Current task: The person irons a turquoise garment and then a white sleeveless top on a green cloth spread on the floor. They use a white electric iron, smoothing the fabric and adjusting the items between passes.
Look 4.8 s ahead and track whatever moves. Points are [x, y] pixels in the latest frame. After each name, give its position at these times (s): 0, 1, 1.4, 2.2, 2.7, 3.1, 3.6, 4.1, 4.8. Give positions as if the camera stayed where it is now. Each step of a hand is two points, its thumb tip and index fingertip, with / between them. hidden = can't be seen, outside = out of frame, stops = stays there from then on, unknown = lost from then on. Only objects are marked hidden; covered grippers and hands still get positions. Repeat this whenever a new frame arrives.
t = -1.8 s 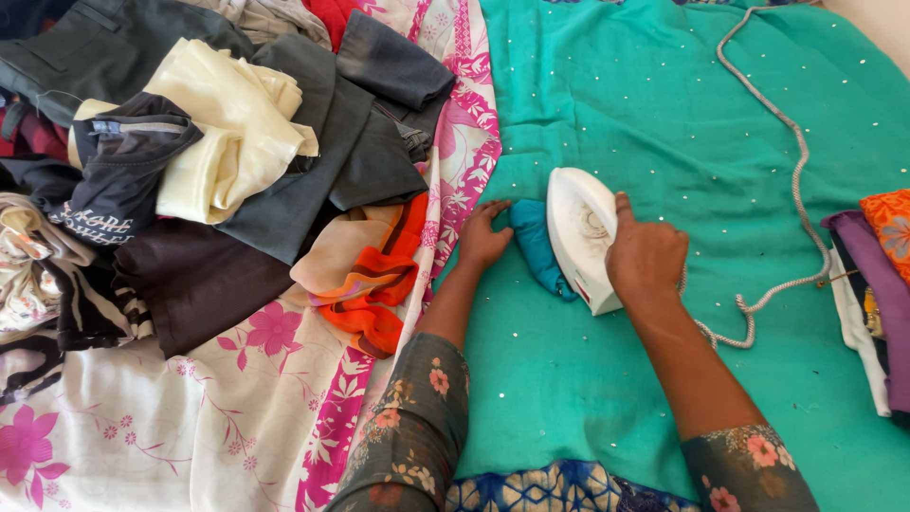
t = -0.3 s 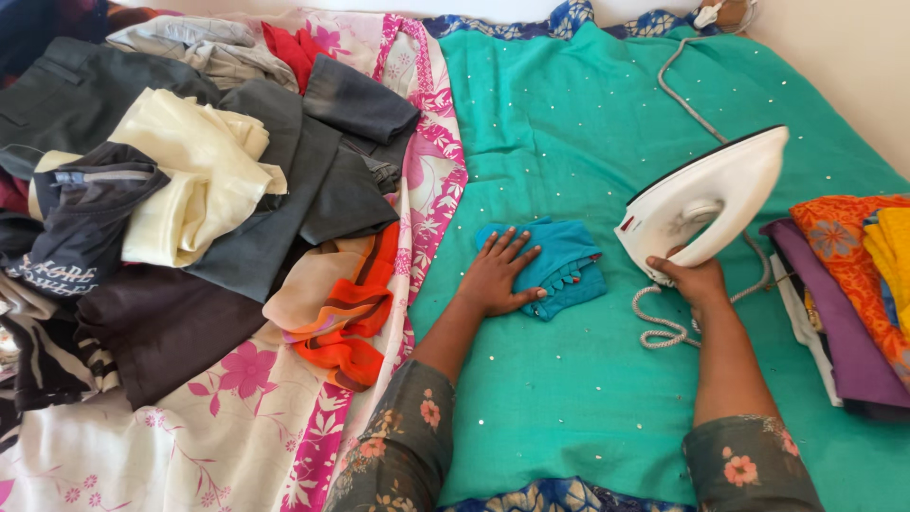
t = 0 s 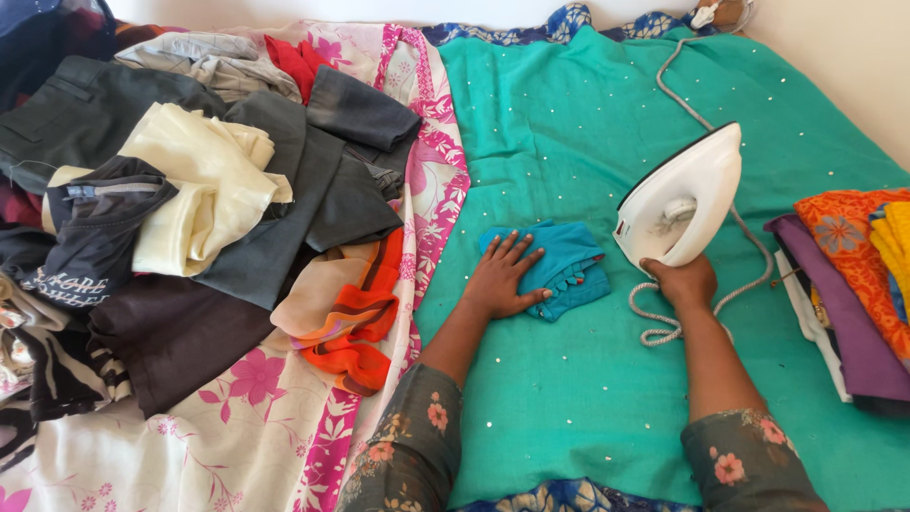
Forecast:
white electric iron: [681, 203] [684, 217] [743, 211] [721, 207] [715, 202] [713, 201] [719, 202] [719, 202] [712, 192]
left hand: [548, 294]/[540, 248] [541, 294]/[535, 248] [540, 292]/[533, 246] [539, 291]/[532, 246] [540, 291]/[533, 246] [540, 291]/[533, 246] [515, 272]/[533, 246] [524, 273]/[541, 245] [499, 228]/[519, 242]
right hand: [641, 265]/[666, 256] [646, 274]/[669, 264] [667, 254]/[685, 243] [666, 248]/[700, 239] [663, 249]/[692, 242] [662, 245]/[729, 230] [706, 234]/[783, 231] [689, 235]/[776, 226] [702, 225]/[752, 183]

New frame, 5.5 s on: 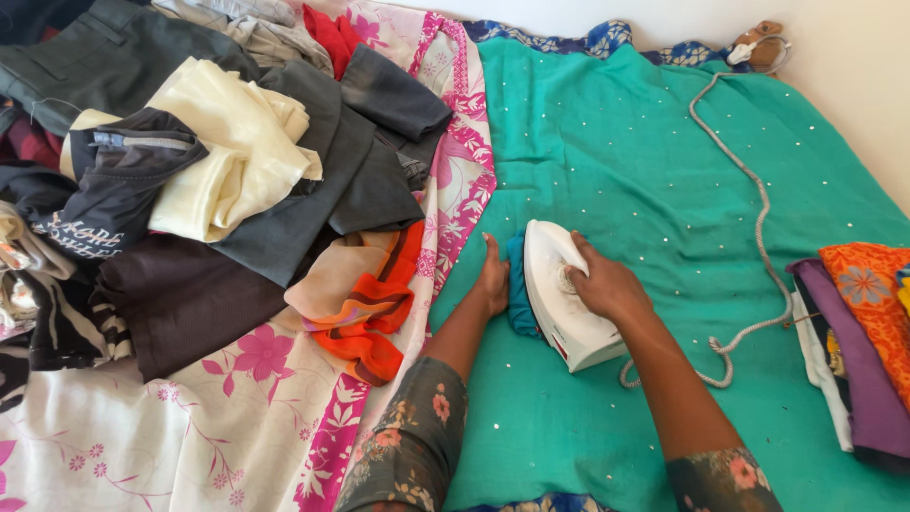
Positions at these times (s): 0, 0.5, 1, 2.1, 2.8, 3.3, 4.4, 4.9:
white electric iron: [569, 294] [573, 283] [592, 283] [597, 257] [574, 285] [563, 284] [567, 299] [574, 288]
left hand: [486, 235]/[529, 256] [518, 249]/[540, 262] [527, 259]/[533, 263] [549, 310]/[521, 238] [531, 330]/[514, 251] [525, 331]/[516, 250] stops
right hand: [567, 270]/[576, 227] [576, 255]/[584, 220] [597, 256]/[611, 223] [602, 231]/[616, 187] [565, 253]/[569, 217] [558, 249]/[564, 217] [564, 267]/[573, 231] [578, 257]/[589, 223]

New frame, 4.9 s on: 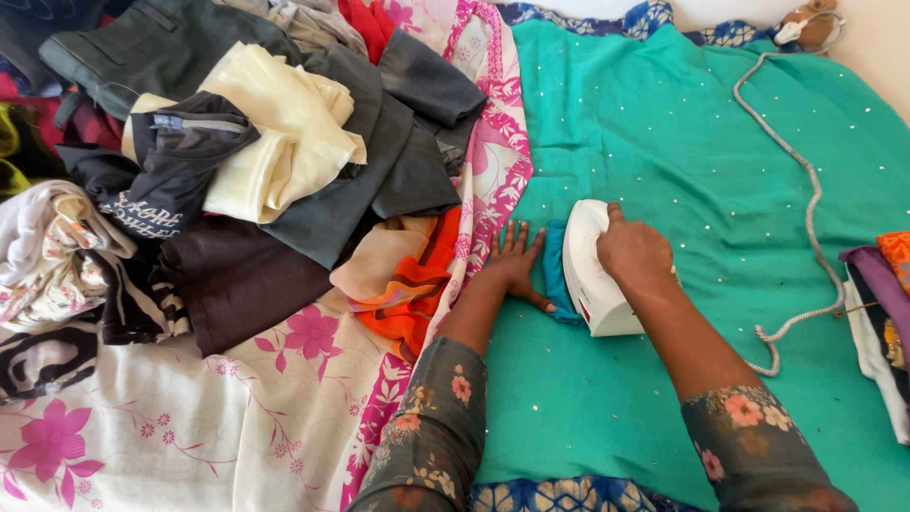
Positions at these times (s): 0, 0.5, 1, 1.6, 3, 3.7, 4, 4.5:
white electric iron: [601, 269] [622, 286] [627, 263] [635, 267] [626, 252] [599, 286] [599, 275] [614, 289]
left hand: [548, 316]/[542, 230] [549, 316]/[547, 236] [550, 308]/[541, 228] [555, 297]/[542, 233] [549, 242]/[552, 226] [540, 249]/[544, 231] [553, 251]/[542, 229] [550, 253]/[542, 227]
right hand: [607, 236]/[617, 202] [627, 258]/[635, 221] [631, 231]/[637, 195] [643, 237]/[652, 203] [634, 222]/[640, 183] [601, 253]/[599, 216] [603, 245]/[604, 208] [623, 259]/[626, 221]

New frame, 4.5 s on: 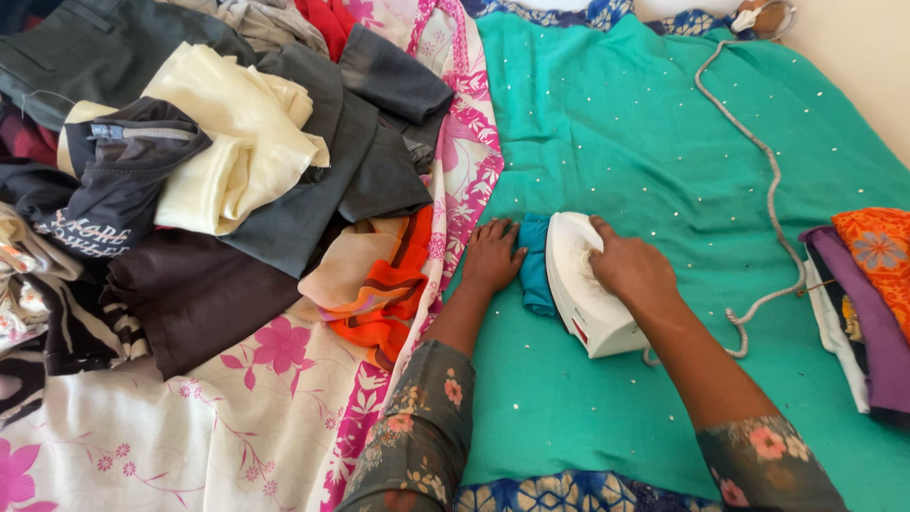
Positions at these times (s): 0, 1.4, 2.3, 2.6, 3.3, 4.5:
white electric iron: [587, 284] [682, 193] [657, 193] [658, 191] [659, 201] [659, 201]
folded turquoise garment: [536, 265] [536, 265] [536, 265] [536, 265] [536, 265] [639, 258]
left hand: [524, 249]/[515, 222] [531, 260]/[514, 216] [529, 261]/[513, 217] [530, 261]/[513, 217] [532, 261]/[515, 217] [603, 262]/[592, 246]
right hand: [595, 255]/[597, 215] [678, 221]/[715, 213] [633, 237]/[659, 231] [636, 238]/[662, 236] [652, 225]/[721, 194] [625, 278]/[632, 254]

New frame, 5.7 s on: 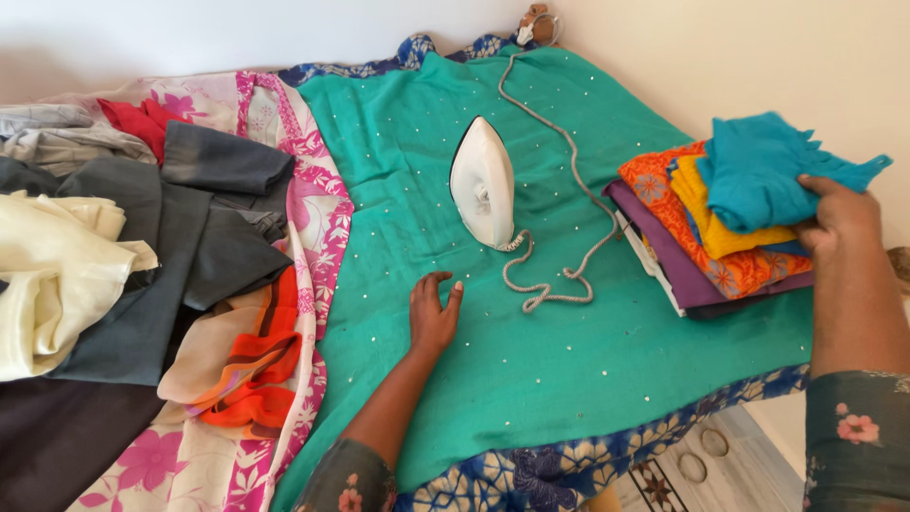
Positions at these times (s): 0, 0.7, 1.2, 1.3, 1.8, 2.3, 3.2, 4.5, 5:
white sleeveless top: outside outside outside outside outside outside [416, 310] [385, 313] [382, 311]
left hand: [460, 285]/[447, 274] [422, 272]/[407, 260] [162, 203]/[131, 199] [20, 220]/outside outside [121, 109]/[107, 97] [363, 276]/[342, 268] [430, 274]/[417, 263] [434, 294]/[415, 289]
right hand: [806, 177]/[820, 161] [432, 276]/[431, 271] [430, 284]/[428, 280] [431, 284]/[430, 279] [429, 296]/[425, 289] [443, 260]/[436, 266] [455, 269]/[458, 248] [503, 222]/[503, 210] [474, 245]/[470, 221]

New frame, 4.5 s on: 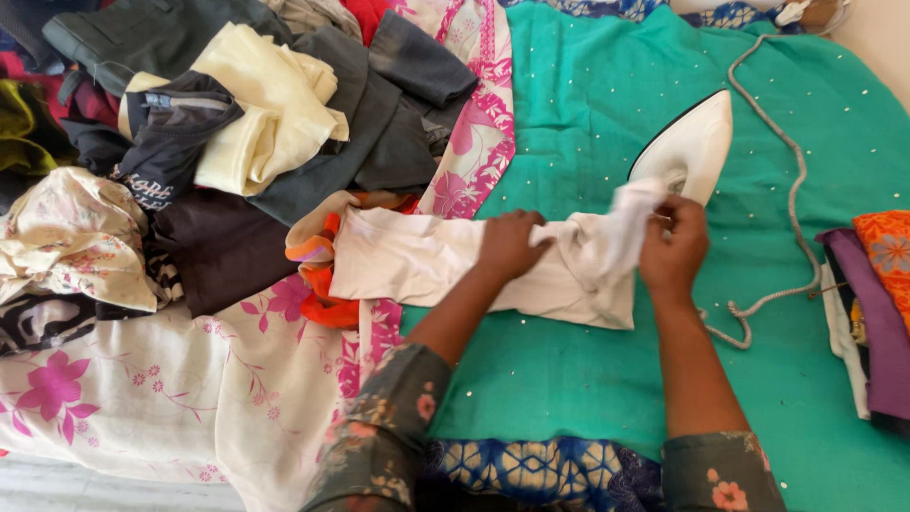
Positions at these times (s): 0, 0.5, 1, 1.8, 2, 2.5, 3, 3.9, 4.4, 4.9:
white sleeveless top: [491, 263] [486, 260] [492, 262] [504, 253] [563, 238] [569, 249] [578, 252] [582, 248] [575, 251] [548, 225]
left hand: [548, 242]/[538, 226] [542, 263]/[524, 252] [538, 261]/[526, 254] [549, 263]/[534, 229] [475, 258]/[466, 221] [579, 253]/[561, 218] [550, 300]/[555, 277] [514, 318]/[525, 272] [498, 222]/[499, 237] [408, 129]/[422, 128]
right hand: [658, 217]/[665, 204] [609, 230]/[615, 203] [574, 250]/[566, 237] [594, 226]/[591, 214] [690, 199]/[691, 190] [570, 243]/[567, 214] [681, 195]/[681, 198] [640, 207]/[649, 209] [665, 210]/[676, 192] [667, 249]/[667, 234]

